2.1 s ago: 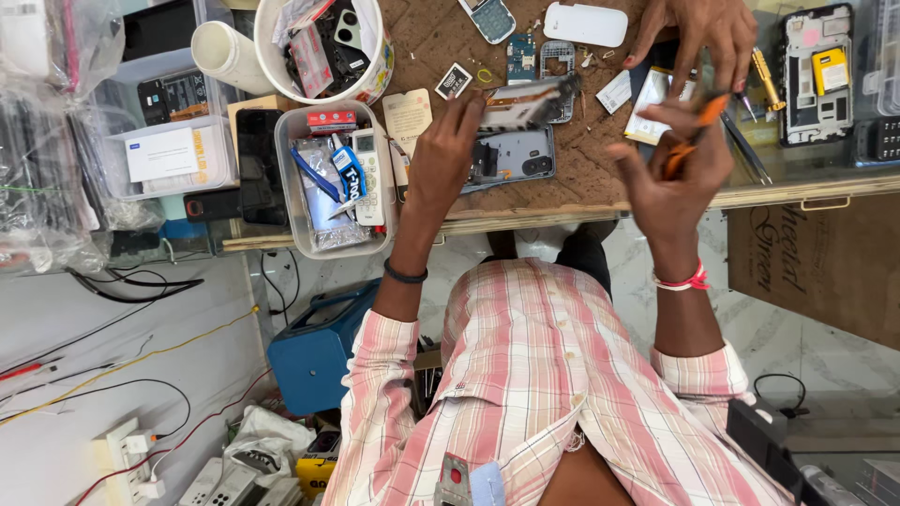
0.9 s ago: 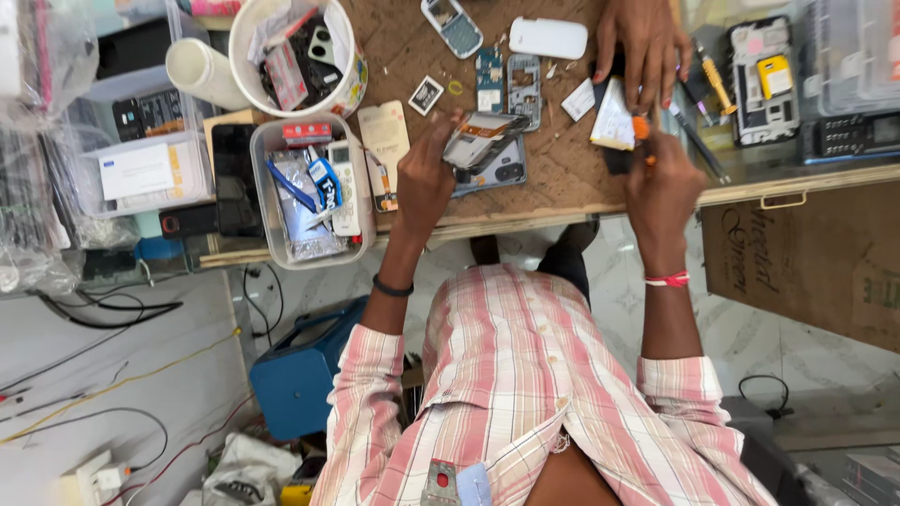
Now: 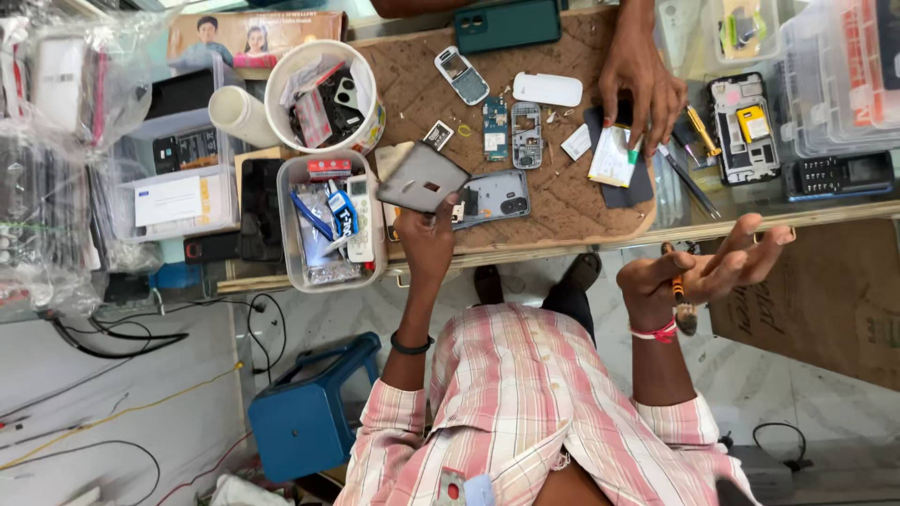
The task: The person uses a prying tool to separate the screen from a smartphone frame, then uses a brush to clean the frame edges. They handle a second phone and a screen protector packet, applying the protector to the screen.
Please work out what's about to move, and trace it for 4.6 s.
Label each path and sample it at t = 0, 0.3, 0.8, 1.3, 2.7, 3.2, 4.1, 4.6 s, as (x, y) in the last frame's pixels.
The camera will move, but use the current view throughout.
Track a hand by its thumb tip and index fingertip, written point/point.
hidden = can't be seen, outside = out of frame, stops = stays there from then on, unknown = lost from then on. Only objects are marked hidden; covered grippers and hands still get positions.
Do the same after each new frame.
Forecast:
grey smartphone frame with black rim: (423, 179) (457, 192) (507, 226) (493, 286) (465, 283) (465, 285) (466, 266) (464, 244)
orange and black toothbrush: (679, 291) (605, 227) (613, 231) (581, 225) (559, 263) (534, 257) (502, 245) (528, 264)
left hand: (452, 194)/(443, 188) (511, 219)/(503, 207) (496, 283)/(505, 241) (506, 259)/(511, 234) (452, 246)/(454, 245) (452, 245)/(453, 241) (447, 231)/(446, 227) (430, 207)/(431, 212)
right hand: (692, 248)/(744, 241) (572, 217)/(563, 208) (571, 211)/(571, 221) (520, 242)/(530, 227) (562, 268)/(543, 249) (540, 262)/(503, 257) (521, 261)/(498, 242) (542, 275)/(527, 256)

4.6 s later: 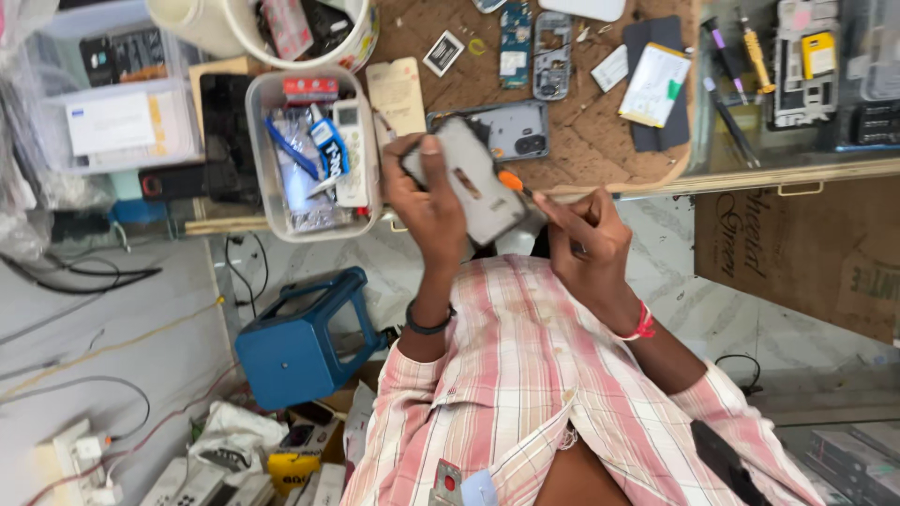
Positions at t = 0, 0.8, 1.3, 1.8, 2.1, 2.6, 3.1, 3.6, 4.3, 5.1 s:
grey smartphone frame with black rim: (468, 181) (593, 182) (617, 176) (619, 169) (615, 175) (624, 162) (639, 170) (674, 129) (673, 118) (673, 116)
orange and black toothbrush: (537, 202) (796, 33) stops
black tweezers: (733, 124) (733, 124) (734, 145) (742, 140) (708, 167) (709, 170) (725, 117) (799, 108) (742, 131) (727, 124)
white phone battery with green tab: (655, 86) (655, 86) (655, 86) (655, 86) (655, 86) (655, 86) (665, 55) (735, 58) (766, 27) (766, 27)
left hand: (427, 134)/(427, 139) (591, 123)/(583, 133) (611, 116)/(601, 120) (594, 118)/(588, 126) (587, 119)/(577, 128) (596, 116)/(587, 121) (614, 122)/(610, 126) (665, 69)/(652, 72) (659, 58)/(637, 61) (661, 56)/(642, 59)
right hand: (556, 218)/(542, 196) (735, 120)/(750, 113) (723, 160)/(715, 158) (701, 137)/(716, 137) (681, 147)/(688, 131) (672, 154)/(682, 139) (688, 99)/(706, 78) (772, 86)/(779, 65) (720, 117)/(733, 107) (709, 108)/(722, 97)

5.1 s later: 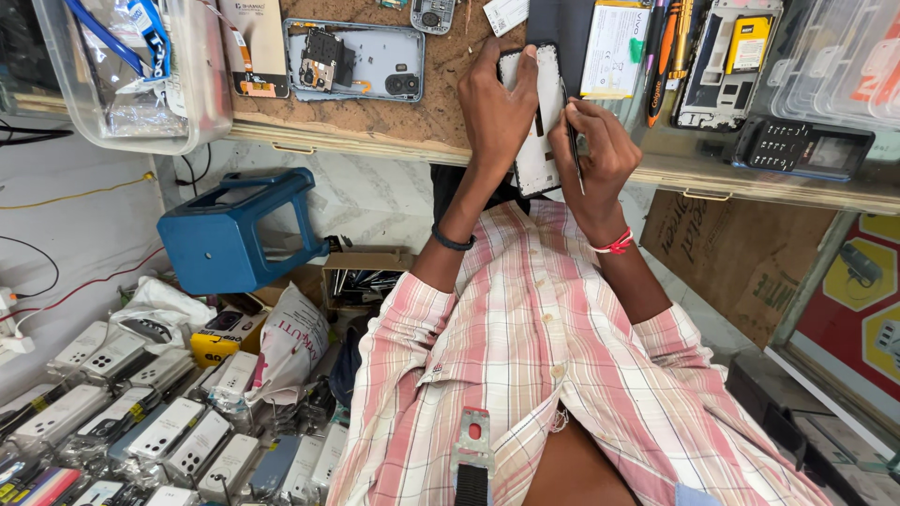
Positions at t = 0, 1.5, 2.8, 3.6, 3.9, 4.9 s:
black tweezers: (574, 145) (598, 109) (594, 116) (596, 111) (600, 100) (608, 98)
right hand: (560, 123)/(571, 114) (574, 82)/(577, 73) (573, 89)/(581, 81) (577, 85)/(581, 76) (577, 81)/(580, 71) (574, 81)/(578, 67)

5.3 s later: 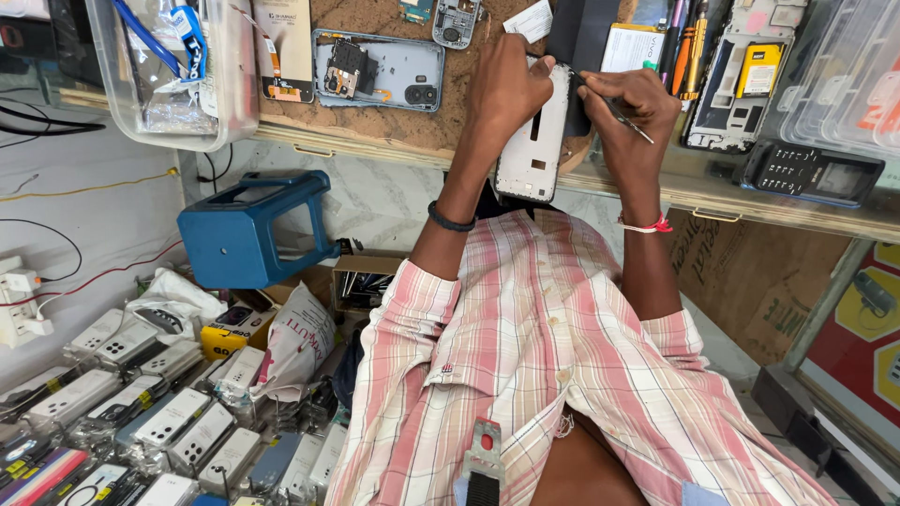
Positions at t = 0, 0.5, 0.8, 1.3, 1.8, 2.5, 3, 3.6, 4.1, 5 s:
grey smartphone frame with black rim: (536, 129) (532, 131) (530, 127) (530, 131) (508, 146) stops
black tweezers: (616, 110) (614, 109) (617, 105) (621, 108) (599, 156) (582, 159) (591, 158) (589, 155) (598, 141) (599, 148)
left hand: (551, 64)/(525, 72) (545, 64)/(520, 70) (545, 59)/(519, 61) (545, 63)/(525, 62) (540, 90)/(518, 70) stops
right hand: (583, 93)/(587, 81) (582, 91)/(585, 81) (581, 89)/(585, 80) (583, 90)/(588, 79) (572, 132)/(581, 127) (563, 144)/(574, 134) (568, 135)/(576, 133) (565, 133)/(572, 127) (568, 120)/(571, 116) (569, 125)/(575, 122)

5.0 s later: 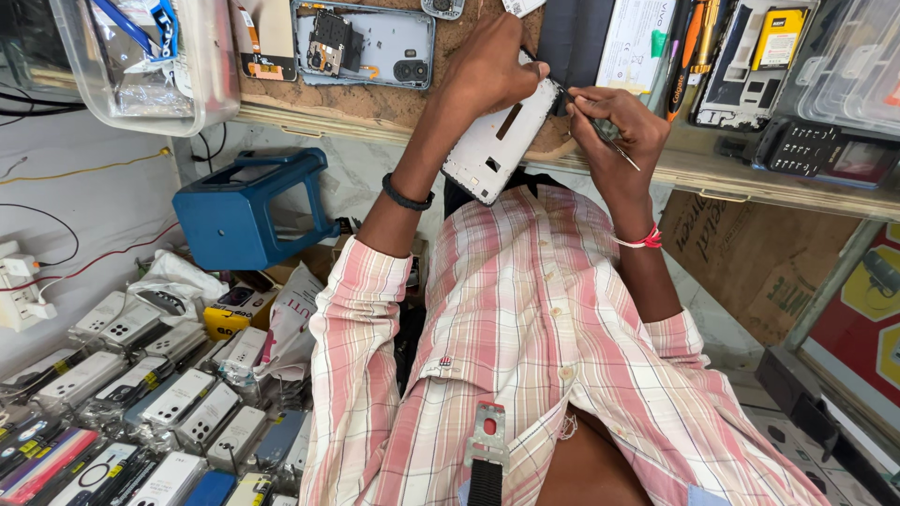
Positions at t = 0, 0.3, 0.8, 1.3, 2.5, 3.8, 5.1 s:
grey smartphone frame with black rim: (505, 126) (505, 126) (505, 126) (505, 126) (541, 230) (539, 318) (495, 107)
black tweezers: (605, 132) (600, 136) (601, 135) (597, 129) (667, 160) (687, 228) (593, 131)
left hand: (544, 70)/(516, 48) (545, 69)/(518, 48) (546, 68)/(518, 44) (545, 69)/(515, 48) (548, 180)/(550, 144) (558, 261)/(557, 223) (522, 149)/(511, 154)
right hand: (573, 108)/(580, 104) (572, 110)/(580, 104) (573, 109)/(581, 106) (569, 106)/(574, 101) (638, 161)/(607, 157) (631, 237)/(623, 212) (560, 128)/(556, 142)

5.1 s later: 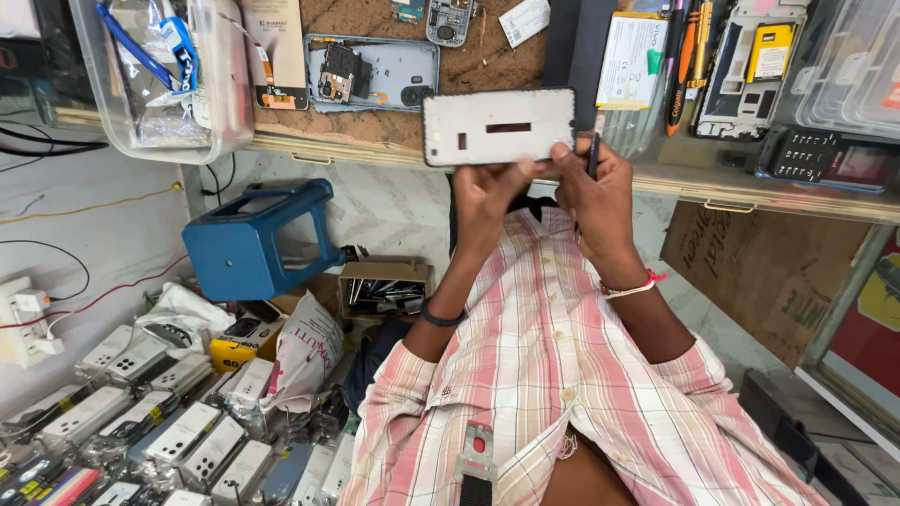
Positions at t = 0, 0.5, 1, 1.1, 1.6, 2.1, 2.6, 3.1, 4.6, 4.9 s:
grey smartphone frame with black rim: (499, 128) (533, 99) (529, 86) stops
black tweezers: (595, 148) (652, 156) (622, 139) (624, 133) (621, 124) (621, 123) (615, 122) (616, 126) stops
left hand: (527, 167)/(517, 172) (563, 99)/(555, 82) (557, 90)/(554, 52) (555, 92)/(552, 53) (555, 91)/(547, 50) (558, 92)/(549, 80) (563, 93)/(556, 93) stops
right hand: (562, 146)/(559, 159) (701, 127)/(656, 141) (615, 123)/(629, 96) (607, 111)/(620, 92) (603, 100)/(612, 92) (601, 102)/(610, 88) (597, 107)/(605, 90) (595, 103)/(603, 93) stops

